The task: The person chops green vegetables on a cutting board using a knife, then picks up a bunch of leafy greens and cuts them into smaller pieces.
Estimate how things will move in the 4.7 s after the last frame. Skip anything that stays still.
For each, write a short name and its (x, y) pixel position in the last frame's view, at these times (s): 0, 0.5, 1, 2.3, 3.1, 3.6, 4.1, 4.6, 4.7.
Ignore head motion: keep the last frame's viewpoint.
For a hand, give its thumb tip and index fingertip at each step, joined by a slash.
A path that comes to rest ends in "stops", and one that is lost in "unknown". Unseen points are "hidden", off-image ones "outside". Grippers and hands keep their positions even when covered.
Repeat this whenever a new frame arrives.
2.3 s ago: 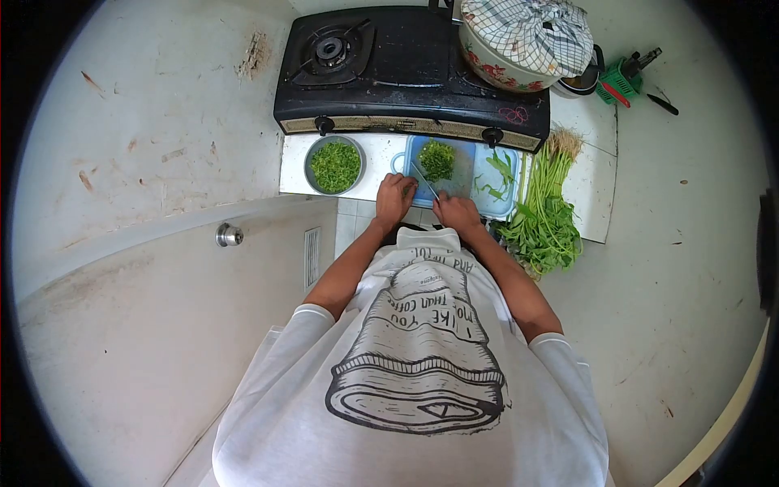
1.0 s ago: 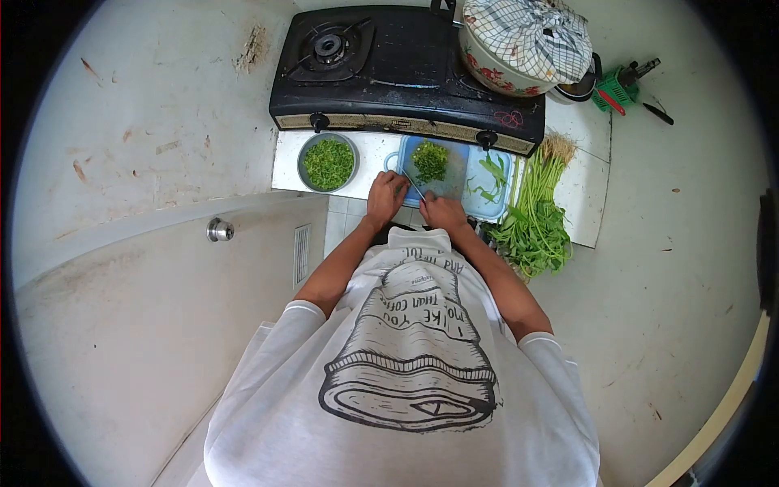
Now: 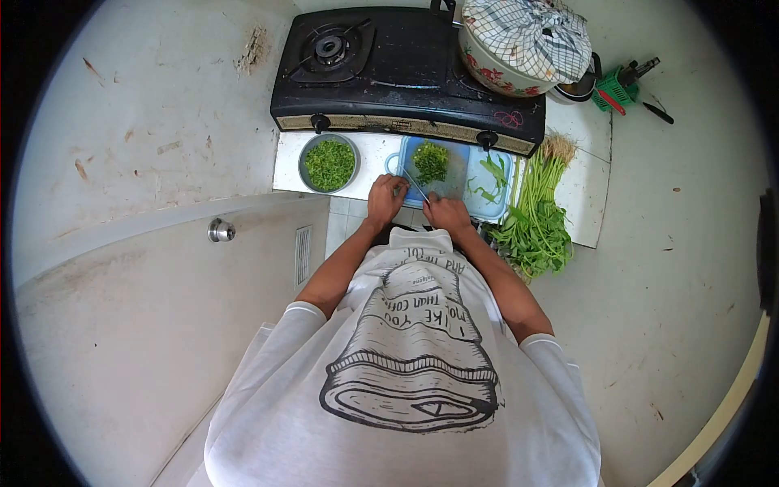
small bunch of green leaves: (398, 190) (399, 189) (399, 189) (397, 191) (400, 190) (408, 194) (412, 182) stops

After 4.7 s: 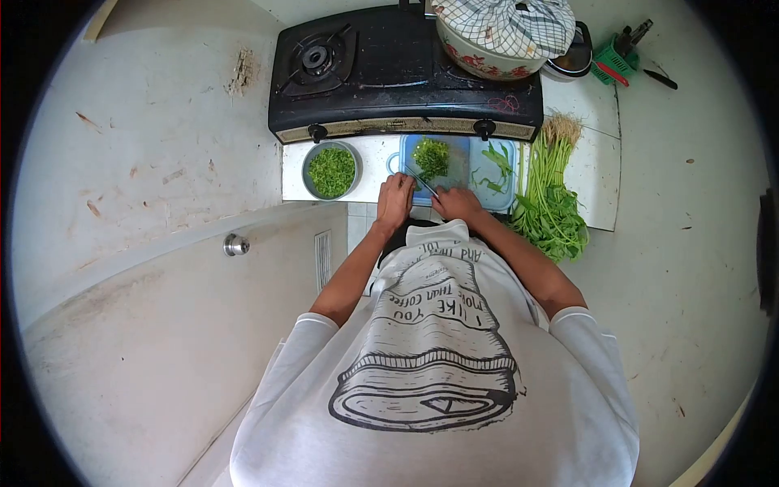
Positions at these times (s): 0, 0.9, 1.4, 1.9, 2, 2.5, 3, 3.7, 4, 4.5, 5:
kitchen knife with dark red handle: (430, 189) (426, 177) (445, 146) (450, 142) (450, 142) (453, 153) (432, 182) (430, 190) (430, 196) (420, 192) (421, 188)
small bunch of green leaves: (417, 184) (408, 182) (431, 171) (433, 168) (435, 170) (431, 180) (399, 182) (407, 187) stops
left hand: (412, 187)/(412, 183) (404, 183)/(403, 182) (428, 175)/(428, 171) (433, 168)/(433, 164) (433, 170)/(435, 168) (429, 182)/(431, 175) (401, 183)/(400, 178) (407, 188)/(409, 182) stops
right hand: (432, 199)/(442, 196) (433, 191)/(444, 190) (435, 165)/(443, 169) (438, 165)/(450, 166) (438, 168)/(451, 168) (442, 178)/(455, 176) (436, 199)/(449, 200) (435, 203)/(447, 200) (435, 209)/(446, 202) (423, 205)/(435, 200) (422, 205)/(434, 203)

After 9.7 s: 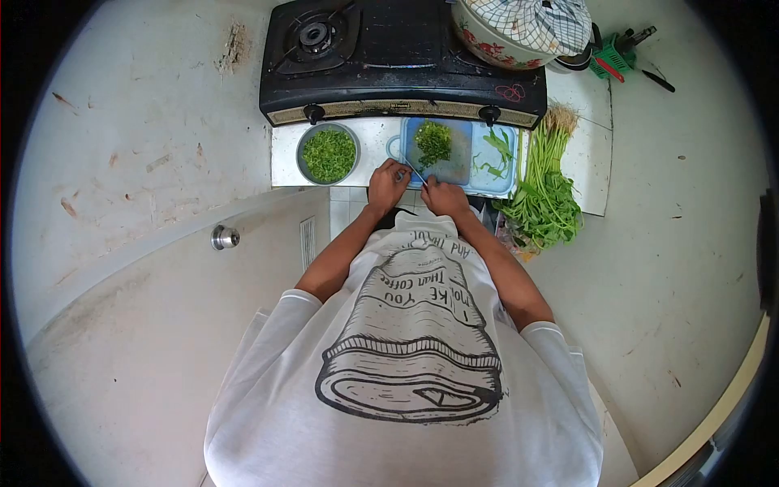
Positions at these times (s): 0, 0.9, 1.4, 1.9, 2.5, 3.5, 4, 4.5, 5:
kitchen knife with dark red handle: (420, 177) (418, 176) (420, 175) (422, 179) (437, 165) (451, 169) (419, 183) (431, 171) (439, 175)
left hand: (409, 175)/(408, 171) (406, 178)/(408, 176) (405, 180)/(407, 176) (403, 184)/(408, 175) (411, 162)/(405, 147) (428, 170)/(424, 144) (382, 164)/(382, 153) (389, 156)/(392, 150) (402, 178)/(402, 173)
right hand: (422, 189)/(433, 186) (421, 190)/(432, 187) (422, 188)/(434, 186) (426, 190)/(437, 185) (444, 179)/(454, 173) (461, 182)/(471, 175) (434, 196)/(443, 189) (440, 188)/(452, 185) (442, 188)/(454, 188)

